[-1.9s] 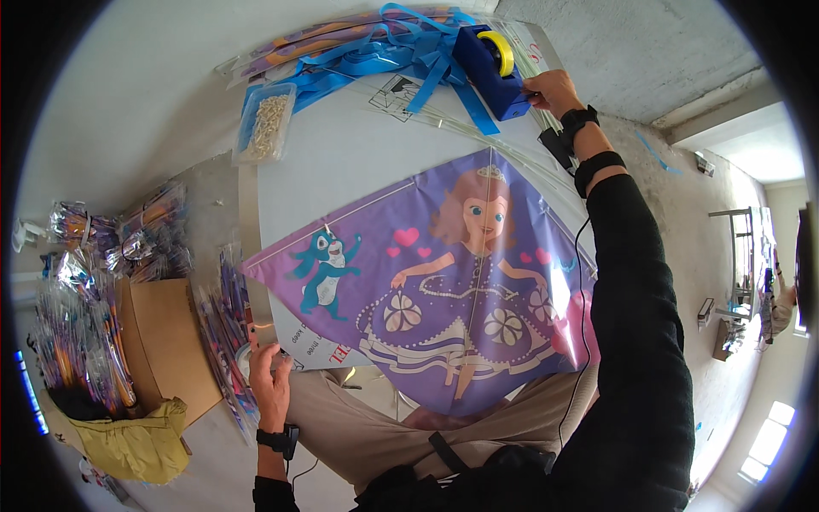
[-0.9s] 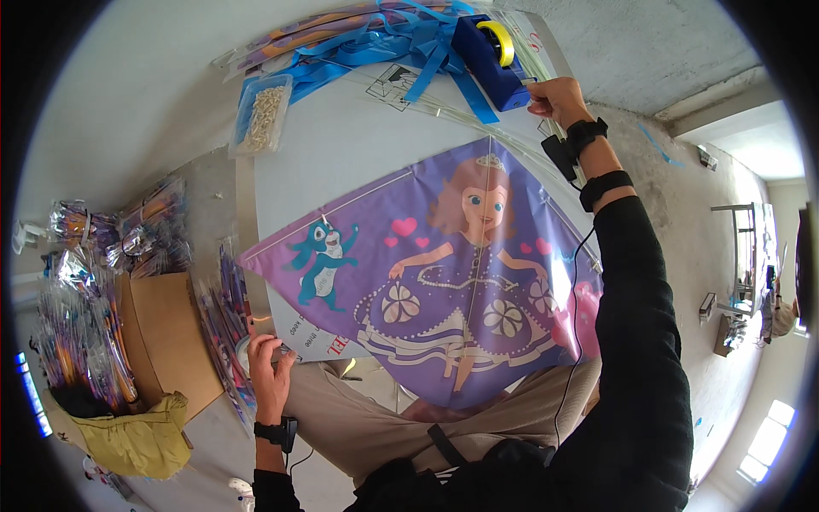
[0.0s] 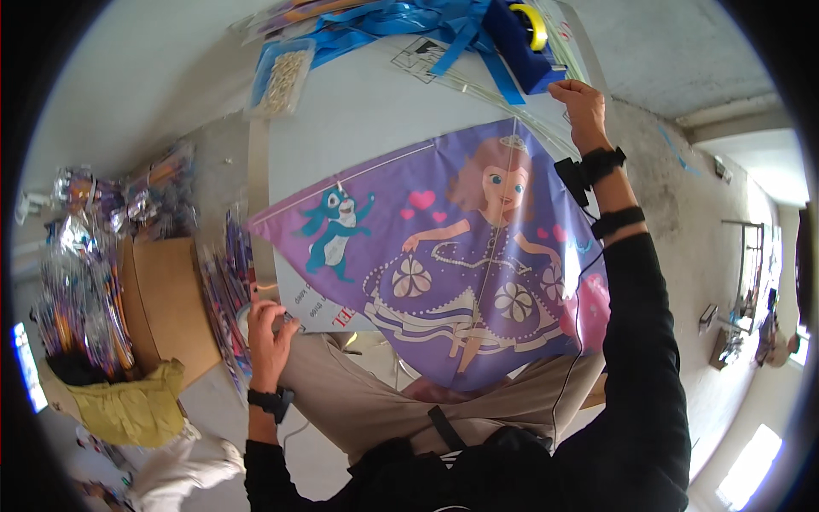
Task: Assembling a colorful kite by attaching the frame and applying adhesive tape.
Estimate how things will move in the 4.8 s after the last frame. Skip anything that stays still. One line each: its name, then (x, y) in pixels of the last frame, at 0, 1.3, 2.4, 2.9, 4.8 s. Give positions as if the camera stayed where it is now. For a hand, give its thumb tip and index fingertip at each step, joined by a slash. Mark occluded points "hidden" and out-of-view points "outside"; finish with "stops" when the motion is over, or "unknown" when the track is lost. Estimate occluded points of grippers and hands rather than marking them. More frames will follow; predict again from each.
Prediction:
piece of clear tape: (553, 84) (331, 206) (340, 186) (331, 187) (344, 183)
left hand: (293, 322)/(281, 310) (323, 217)/(330, 217) (333, 216)/(339, 208) (316, 218)/(314, 207) (365, 228)/(343, 197)
right hand: (552, 96)/(549, 93) (338, 198)/(334, 199) (349, 175)/(350, 172) (347, 177)/(349, 175) (349, 180)/(360, 174)

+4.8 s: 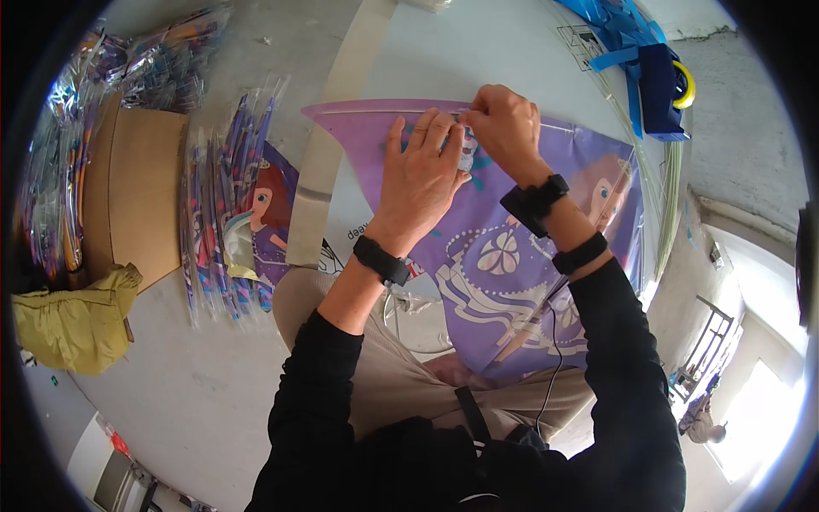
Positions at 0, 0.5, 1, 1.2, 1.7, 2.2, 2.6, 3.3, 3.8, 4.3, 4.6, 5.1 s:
piece of clear tape: hidden hidden hidden hidden hidden hidden hidden hidden (640, 134) (526, 117) (476, 117) (476, 123)
left hand: (461, 175)/(459, 131) (446, 172)/(458, 124) (289, 305)/(279, 286) (291, 302)/(280, 288) (290, 300)/(280, 286) (289, 298)/(279, 284) (287, 298)/(278, 284) (293, 297)/(282, 284) (298, 298)/(287, 285) (309, 290)/(298, 271) (427, 209)/(438, 185) (453, 180)/(464, 166)
right hand: (463, 115)/(476, 114) (673, 143)/(673, 140) (671, 114)/(667, 116) (670, 109)/(667, 117) (665, 104)/(661, 114) (672, 126)/(667, 130) (655, 122)/(652, 126) (656, 123)/(661, 124) (648, 133)/(655, 133) (542, 118)/(531, 117) (491, 115)/(483, 120) (487, 116)/(481, 120)

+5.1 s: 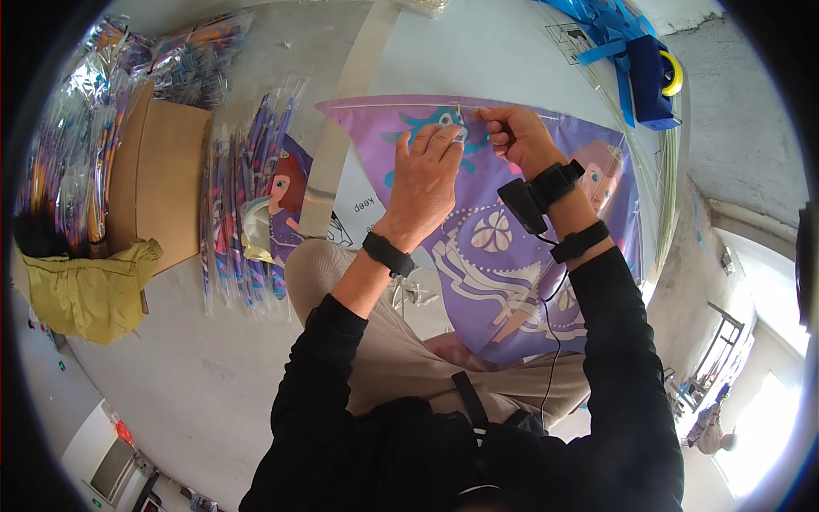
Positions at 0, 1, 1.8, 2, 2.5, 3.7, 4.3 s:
left hand: (449, 164)/(459, 151) (472, 161)/(470, 148) (474, 164)/(472, 140) (475, 163)/(474, 140) (475, 167)/(474, 138) (469, 164)/(470, 141) (419, 269)/(421, 238)
right hand: (482, 109)/(478, 113) (482, 107)/(477, 109) (490, 104)/(488, 105) (487, 131)/(475, 112) (484, 124)/(474, 106) (491, 139)/(473, 118) (583, 212)/(581, 194)

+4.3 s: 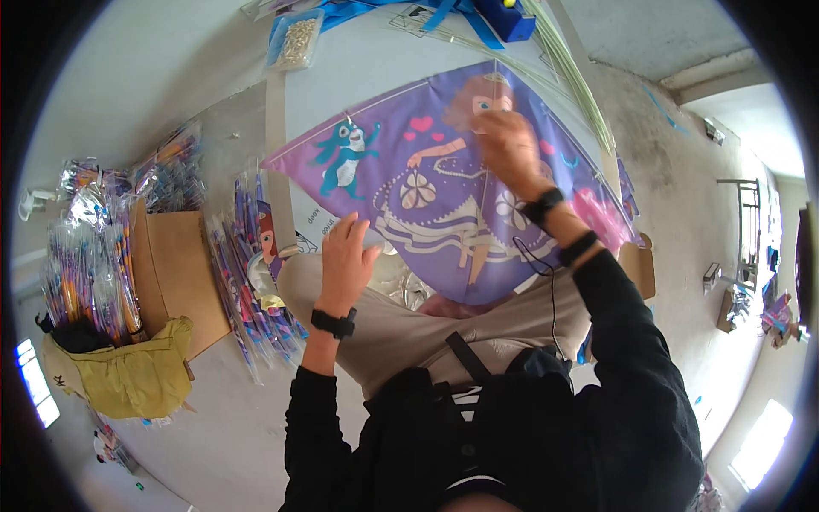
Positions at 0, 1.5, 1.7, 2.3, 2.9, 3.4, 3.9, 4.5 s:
purple princess kite: (467, 177) (449, 170) (452, 171) (212, 111) (166, 136) (406, 99) (408, 134) (406, 145)
left hand: (378, 249)/(366, 223) (552, 208)/(530, 171) (512, 117)/(516, 112) unknown
right hand: (488, 137)/(476, 124) (555, 232)/(575, 224) (589, 206)/(592, 192) (453, 174)/(378, 184) (392, 153)/(386, 137) (603, 139)/(617, 125) (551, 164)/(553, 163) (550, 177)/(554, 178)

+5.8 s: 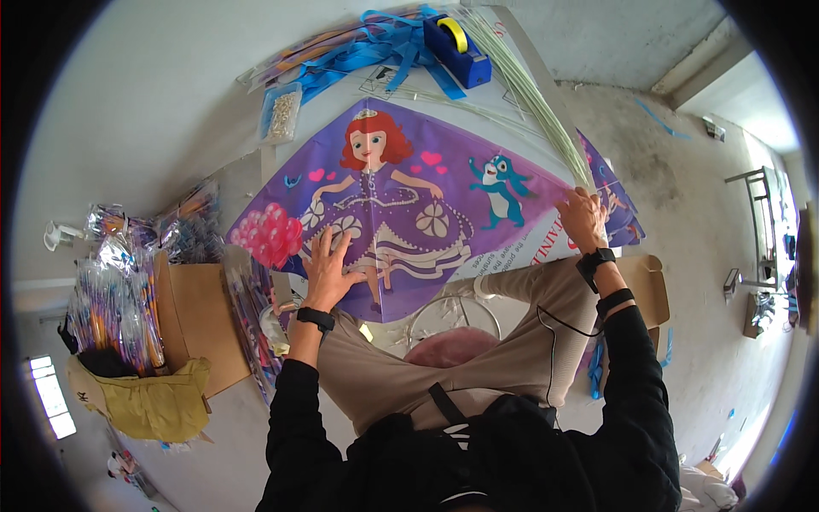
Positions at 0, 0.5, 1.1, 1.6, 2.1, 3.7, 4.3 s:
blue ribbon strip: hidden hidden hidden hidden (391, 73) (534, 386) (569, 409)
blue ribbon strip: hidden hidden hidden hidden (380, 70) (572, 417) (602, 356)
left hand: (361, 280)/(346, 232) (312, 328)/(304, 326) (319, 331)/(309, 334) (319, 331)/(309, 335) (318, 332)/(309, 336) (554, 410)/(559, 399) (578, 409)/(596, 328)
right hand: (556, 205)/(564, 192) (496, 76)/(500, 81) (414, 82)/(421, 85) (413, 61)/(419, 65) (402, 60)/(403, 65) (577, 401)/(566, 373) (614, 364)/(605, 366)

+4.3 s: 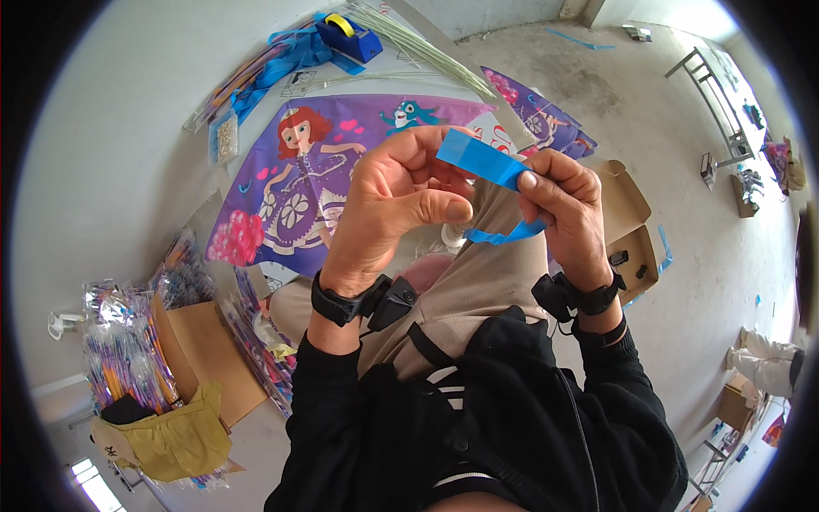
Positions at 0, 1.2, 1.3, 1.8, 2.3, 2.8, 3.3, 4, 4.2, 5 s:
blue ribbon strip: (493, 234) (467, 162) (469, 162) (485, 154) (381, 143) (356, 195) (360, 188) (361, 149) (378, 176) (357, 165)
blue ribbon strip: (493, 164) (533, 125) (535, 120) (539, 109) (630, 239) (586, 249) (485, 258) (462, 260) stops
left hand: (474, 203)/(466, 139) (467, 161)/(450, 116) (468, 164)/(452, 117) (458, 146)/(453, 124) (184, 139)/(181, 140) (258, 127)/(255, 122) (294, 133)/(290, 130) (347, 118)/(341, 119) (310, 115)/(305, 114) (264, 130)/(260, 126)
right hand: (521, 175)/(517, 186) (509, 138)/(488, 170) (513, 135)/(490, 165) (522, 123)/(501, 142) (642, 215)/(637, 223) (531, 239)/(530, 236) (404, 294)/(395, 296) (376, 188)/(375, 179) (388, 282)/(389, 277) (341, 352)/(340, 343)

